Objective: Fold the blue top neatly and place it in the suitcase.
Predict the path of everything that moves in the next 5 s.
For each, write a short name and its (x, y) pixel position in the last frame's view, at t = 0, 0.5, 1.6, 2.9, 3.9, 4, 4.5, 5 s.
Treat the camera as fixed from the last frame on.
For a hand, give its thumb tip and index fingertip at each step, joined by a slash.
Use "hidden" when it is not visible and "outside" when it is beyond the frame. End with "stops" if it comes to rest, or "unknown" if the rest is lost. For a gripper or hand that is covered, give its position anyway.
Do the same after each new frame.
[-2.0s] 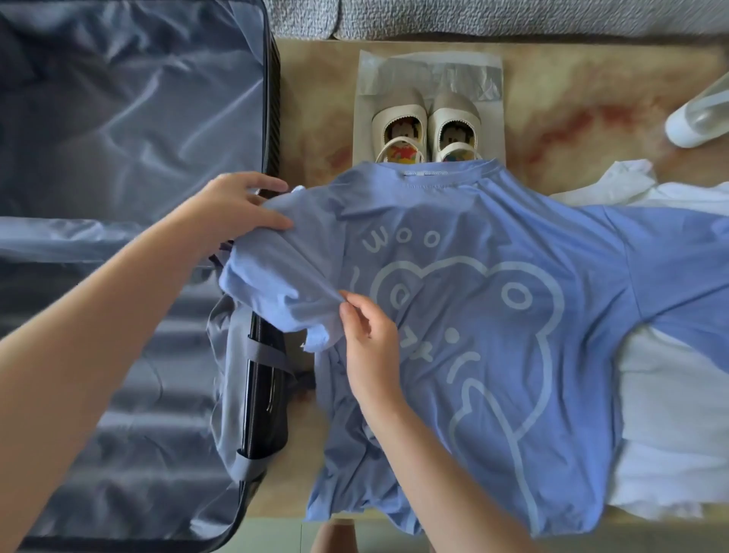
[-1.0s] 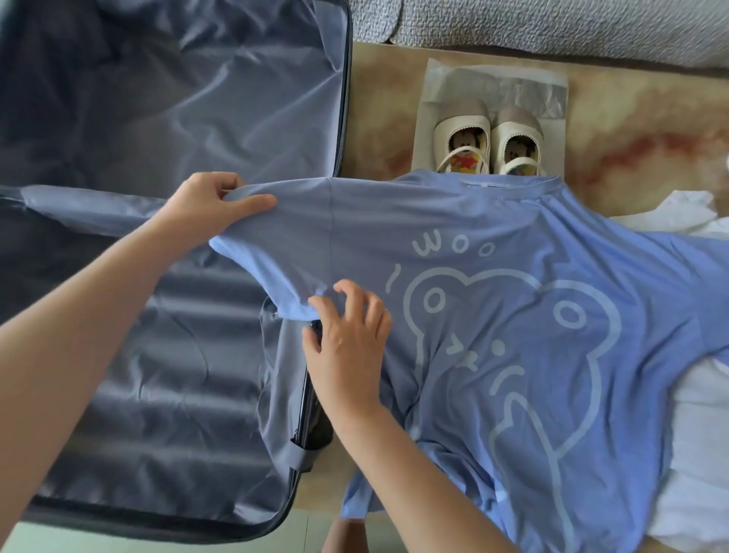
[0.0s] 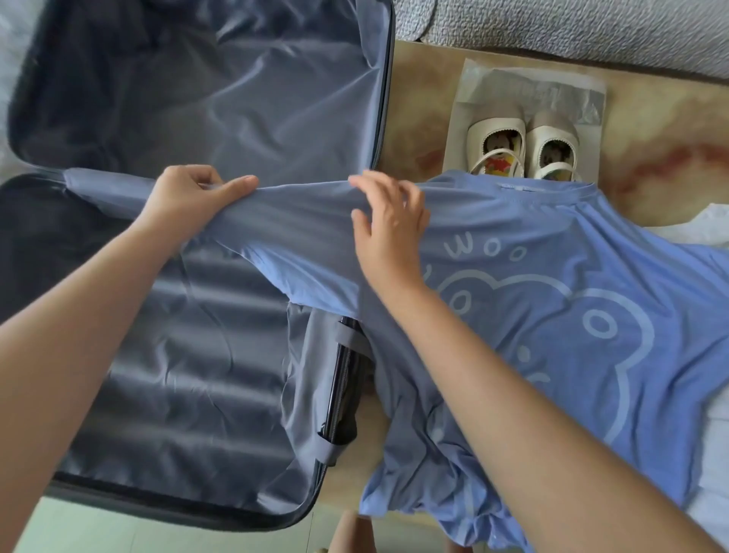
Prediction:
blue T-shirt with bear print: (530, 348) (523, 355) (528, 356) (503, 367) (504, 360) (506, 362) (502, 353) (497, 350)
left hand: (257, 178)/(214, 200) (242, 166)/(227, 169) (413, 469)/(387, 449) (289, 534)/(298, 506) (311, 500)/(311, 489) (305, 504)/(303, 492) (332, 505)/(325, 513) (327, 520)/(336, 548)
right hand: (364, 212)/(353, 177) (359, 185)/(357, 171) (434, 446)/(432, 433) (439, 502)/(442, 464) (523, 518)/(532, 523) (553, 515)/(559, 523) (565, 531)/(571, 523) outside

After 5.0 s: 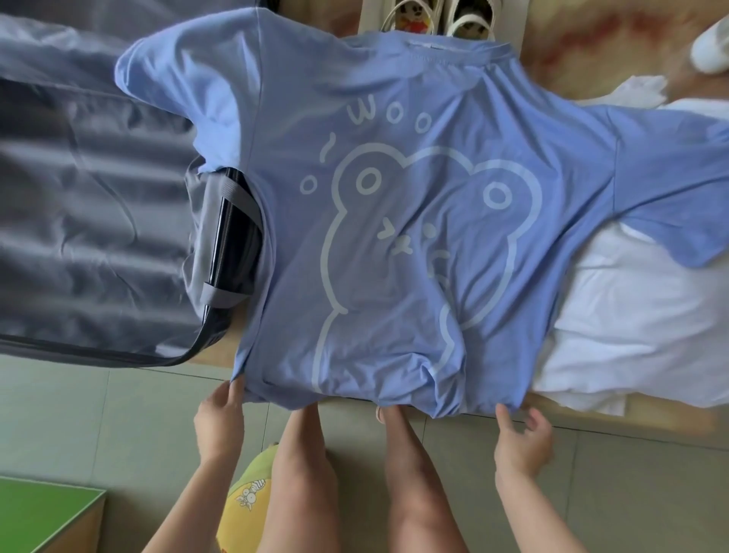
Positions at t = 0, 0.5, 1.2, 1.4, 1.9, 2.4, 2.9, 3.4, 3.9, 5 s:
left hand: (237, 377)/(246, 400) (194, 379)/(204, 381) (256, 368)/(247, 372) (298, 382)/(297, 382) (325, 391)/(320, 393) (315, 399)/(312, 403) (289, 383)/(288, 392) (371, 345)/(352, 315) (324, 321)/(324, 327) (342, 294)/(319, 247)
right hand: (498, 408)/(528, 412) (546, 428)/(547, 425) (503, 409)/(511, 409) (452, 412)/(450, 413) (429, 404)/(427, 409) (415, 404)/(416, 406) (423, 413)/(423, 434) (524, 364)/(533, 368) (571, 375)/(577, 378) (490, 298)/(531, 270)

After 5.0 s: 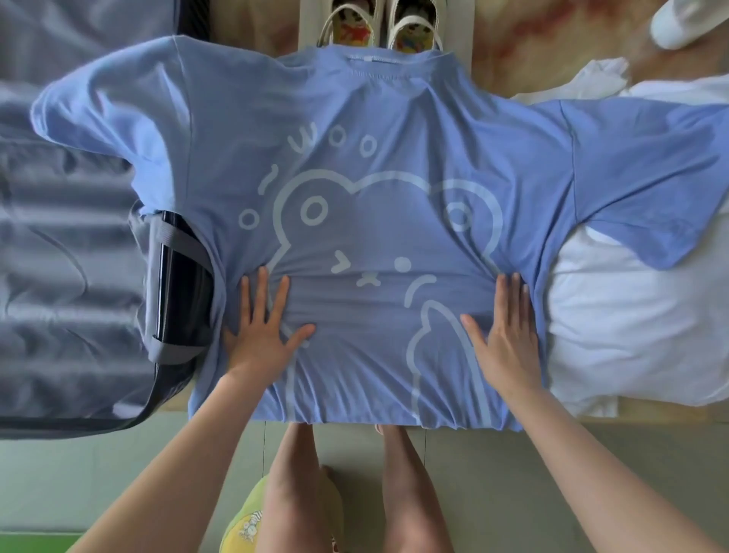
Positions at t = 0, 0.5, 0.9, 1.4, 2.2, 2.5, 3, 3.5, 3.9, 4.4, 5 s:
blue T-shirt with bear print: (382, 253) (378, 247) (376, 248) (379, 249) (389, 253) (394, 251) (395, 244) (366, 254) stops
left hand: (311, 324)/(281, 276) (346, 267)/(321, 216) (334, 244)/(316, 193) (352, 211)/(342, 169) (678, 246)/(657, 196) (668, 238)/(652, 203) (531, 217)/(549, 209) (465, 208)/(460, 224) (452, 228)/(445, 192) (501, 273)/(489, 222) (448, 231)/(439, 229)
right hand: (464, 312)/(505, 277) (458, 232)/(484, 199) (419, 231)/(434, 188) (495, 188)/(499, 165) outside outside (622, 39)/(619, 21) (496, 122)/(487, 100) (508, 154)/(539, 88) (486, 178)/(493, 133) (476, 144)/(471, 117)

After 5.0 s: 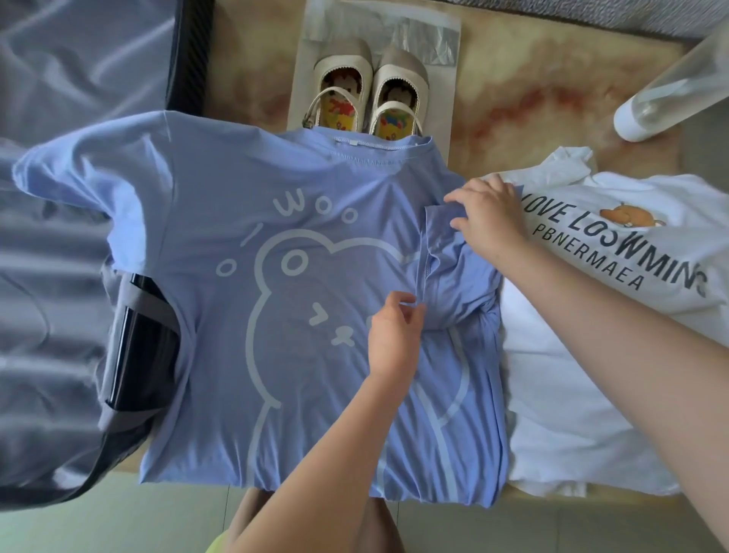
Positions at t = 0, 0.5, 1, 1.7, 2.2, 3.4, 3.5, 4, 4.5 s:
blue T-shirt with bear print: (339, 314) (338, 312) (339, 312) (339, 321) (339, 321) (283, 314) (287, 314) (330, 315) (350, 309)
left hand: (420, 301)/(412, 296) (412, 311)/(398, 296) (441, 312)/(450, 279) (347, 266)/(353, 243) (62, 187)/(73, 153) (38, 100)/(26, 84) (62, 84)/(55, 75) (236, 121)/(255, 115) (223, 237)/(222, 214)
right hand: (451, 217)/(447, 191) (448, 186)/(457, 184) (479, 286)/(485, 270) (409, 262)/(428, 225) (212, 217)/(231, 180) (111, 233)/(107, 222) (158, 237)/(147, 223) (225, 247)/(223, 260) (291, 248)/(302, 232)

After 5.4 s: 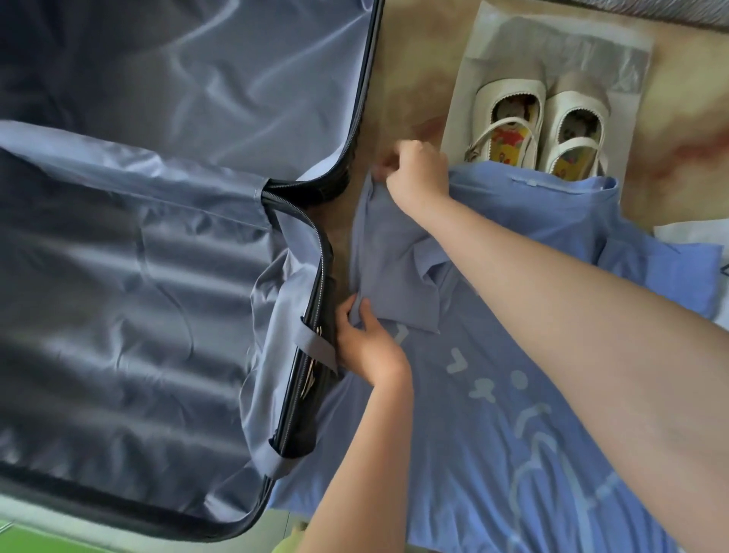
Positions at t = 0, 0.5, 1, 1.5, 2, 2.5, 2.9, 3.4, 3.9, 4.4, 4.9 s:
blue T-shirt with bear print: (496, 371) (495, 369) (524, 372) (554, 402) (556, 399) (562, 390) (574, 394) (583, 393) (569, 380) (573, 384) (592, 383)
left hand: (360, 300)/(358, 295) (351, 301)/(350, 291) (419, 327)/(418, 319) (495, 374)/(499, 372) (643, 417)/(659, 404) (688, 406)/(688, 395) (608, 326)/(610, 312) (582, 198)/(593, 152) (569, 167)/(568, 148) (577, 178)/(548, 146) (557, 180)/(546, 190)
right hand: (387, 165)/(385, 163) (382, 147)/(382, 149) (429, 157)/(426, 164) (518, 185)/(518, 153) (719, 236)/(712, 204) outside/(728, 208) (665, 220)/(654, 205) (628, 199)/(630, 196) (625, 199)/(628, 190) (604, 199)/(600, 201) (635, 199)/(673, 168)

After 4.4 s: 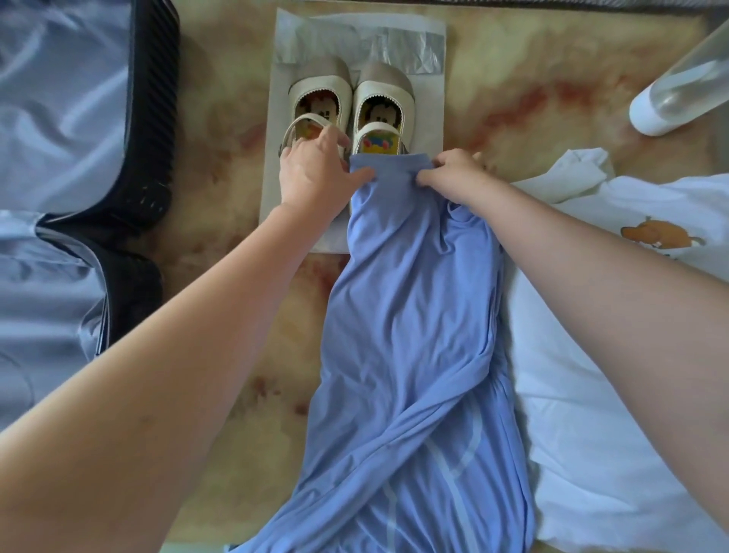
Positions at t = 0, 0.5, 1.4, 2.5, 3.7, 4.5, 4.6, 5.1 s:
blue T-shirt with bear print: (415, 359) (413, 355) (337, 341) (341, 351) (368, 369) (374, 365) (371, 363) (361, 346)
left hand: (369, 161)/(341, 136) (347, 167)/(329, 178) (237, 123)/(223, 111) (341, 465)/(320, 469) (416, 447)/(431, 440) (451, 379)/(453, 379) (448, 376)/(454, 379) (420, 390)/(424, 364)
right hand: (417, 176)/(420, 179) (426, 172)/(437, 138) (344, 133)/(329, 109) (459, 428)/(465, 430) outside/(459, 540) outside/(479, 541) outside/(487, 542) outside/(500, 547)

